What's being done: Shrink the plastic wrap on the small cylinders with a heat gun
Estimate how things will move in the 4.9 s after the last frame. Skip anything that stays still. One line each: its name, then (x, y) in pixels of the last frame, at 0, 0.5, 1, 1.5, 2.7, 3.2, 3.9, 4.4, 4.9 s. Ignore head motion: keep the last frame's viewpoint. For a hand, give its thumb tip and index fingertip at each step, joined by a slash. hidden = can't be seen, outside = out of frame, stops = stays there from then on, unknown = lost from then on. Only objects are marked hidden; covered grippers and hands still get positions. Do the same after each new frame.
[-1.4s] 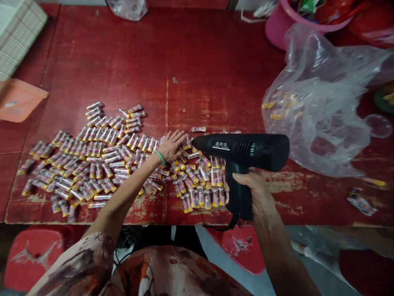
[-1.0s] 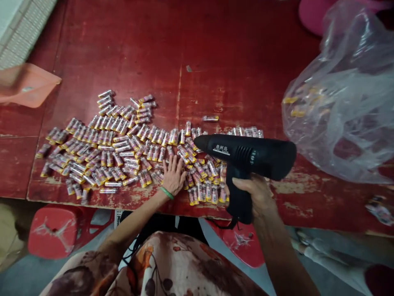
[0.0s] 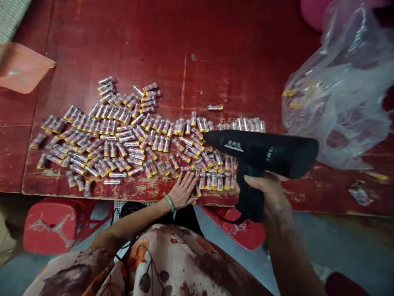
black heat gun: (259, 156) (268, 185) (274, 183) (258, 172) (238, 181) (293, 162) (328, 169) (376, 173) (385, 170)
batch of small wrapped cylinders with yellow ends: (182, 156) (180, 156) (178, 145) (172, 145) (171, 156) (173, 146) (183, 133) (168, 130) (243, 132)
left hand: (198, 198)/(197, 177) (192, 174)/(191, 157) (190, 150)/(194, 142) (181, 148)/(184, 139) (184, 190)/(186, 180) (181, 163)/(184, 158) (202, 131)/(203, 119) (184, 128)/(185, 114) (264, 127)/(267, 122)
right hand: (240, 176)/(237, 172) (249, 201)/(246, 192) (254, 202)/(251, 195) (241, 191)/(240, 184) (229, 201)/(231, 205) (274, 178)/(269, 176) (305, 183)/(295, 179) (345, 187)/(325, 178) (347, 183)/(340, 179)

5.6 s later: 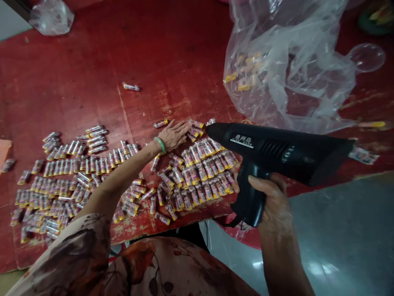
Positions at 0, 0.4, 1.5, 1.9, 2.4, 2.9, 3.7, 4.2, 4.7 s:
black heat gun: (268, 156) (230, 151) (193, 167) (178, 181) (182, 171) (179, 156) (233, 117) (308, 141) (311, 147)
batch of small wrapped cylinders with yellow ends: (182, 138) (161, 145) (139, 169) (133, 174) (124, 169) (126, 158) (159, 135) (160, 135) (180, 132)
small wrapped cylinder with yellow end: hidden (198, 95) (198, 95) (198, 95) (198, 95) (198, 95) (198, 95) (198, 95) (209, 88)
left hand: (185, 137)/(192, 126) (172, 138)/(178, 129) (156, 178)/(154, 169) (150, 176)/(146, 169) (154, 164)/(152, 156) (157, 151)/(153, 139) (180, 116)/(180, 109) (175, 110)/(176, 108) (202, 91)/(207, 87)
right hand: (246, 176)/(248, 171) (218, 172)/(217, 170) (187, 188)/(191, 190) (172, 205)/(175, 204) (176, 193)/(180, 192) (169, 177)/(174, 178) (223, 133)/(218, 133) (286, 161)/(272, 154) (290, 164)/(275, 157)

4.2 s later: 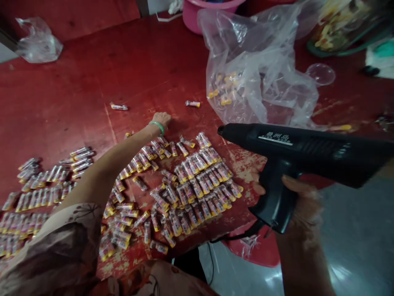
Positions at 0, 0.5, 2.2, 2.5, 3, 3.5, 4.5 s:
black heat gun: (295, 155) (300, 159) (292, 169) (250, 151) (222, 151) (226, 157) (178, 180)
batch of small wrapped cylinders with yellow ends: (151, 155) (171, 150) (178, 143) (164, 145) (160, 145) (146, 162) (95, 185)
left hand: (166, 127)/(166, 124) (190, 108)/(194, 104) (195, 139)/(201, 134) (175, 140)/(181, 134) (169, 139)/(177, 130) (167, 155)/(171, 144) (122, 165)/(118, 152)
right hand: (279, 176)/(264, 168) (284, 179)/(268, 171) (272, 184)/(264, 181) (235, 169)/(230, 167) (216, 171)/(212, 171) (219, 179)/(216, 178) (169, 209)/(173, 203)

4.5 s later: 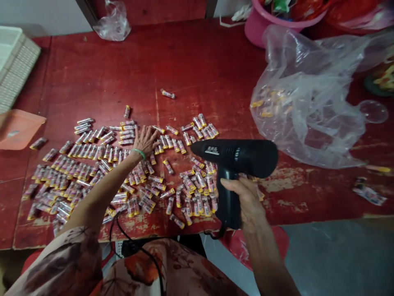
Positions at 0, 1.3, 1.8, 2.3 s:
black heat gun: (233, 160) (218, 173) (241, 208) hidden
batch of small wrapped cylinders with yellow ends: (145, 150) (124, 195) (136, 204) (135, 189)
left hand: (159, 143)/(158, 130) (160, 190)/(157, 173) (173, 206)/(166, 190) (156, 181)/(148, 169)
right hand: (222, 180)/(218, 179) (209, 194)/(201, 187) (234, 232)/(225, 214) unknown

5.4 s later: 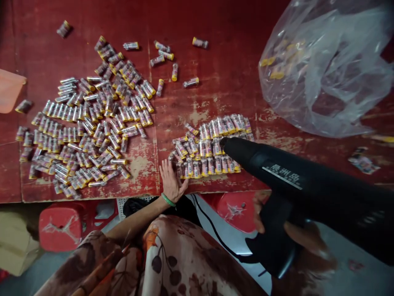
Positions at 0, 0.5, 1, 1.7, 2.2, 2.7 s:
black heat gun: (299, 193) (357, 179) (352, 172) (306, 140) (278, 120) (258, 127)
batch of small wrapped cylinders with yellow ends: (114, 123) (114, 123) (114, 123) (114, 123) (114, 123) (122, 137)
left hand: (188, 179)/(172, 163) (218, 144)/(220, 130) (244, 139)/(249, 126) (214, 125)/(226, 121) (205, 110)/(210, 98) (155, 148)/(152, 138)
right hand: (275, 223)/(261, 197) (319, 204)/(307, 188) (311, 188)/(305, 183) unknown

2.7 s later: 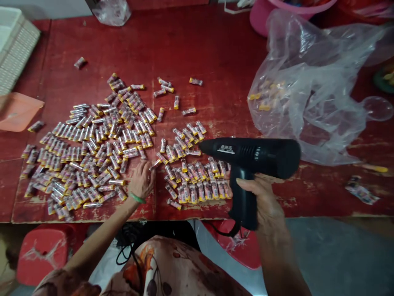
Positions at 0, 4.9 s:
black heat gun: (247, 160) (284, 159)
batch of small wrapped cylinders with yellow ends: (123, 156) (136, 132)
left hand: (153, 170)/(151, 160) (201, 151)/(208, 138)
right hand: (236, 178)/(233, 177) (267, 173)/(261, 168)

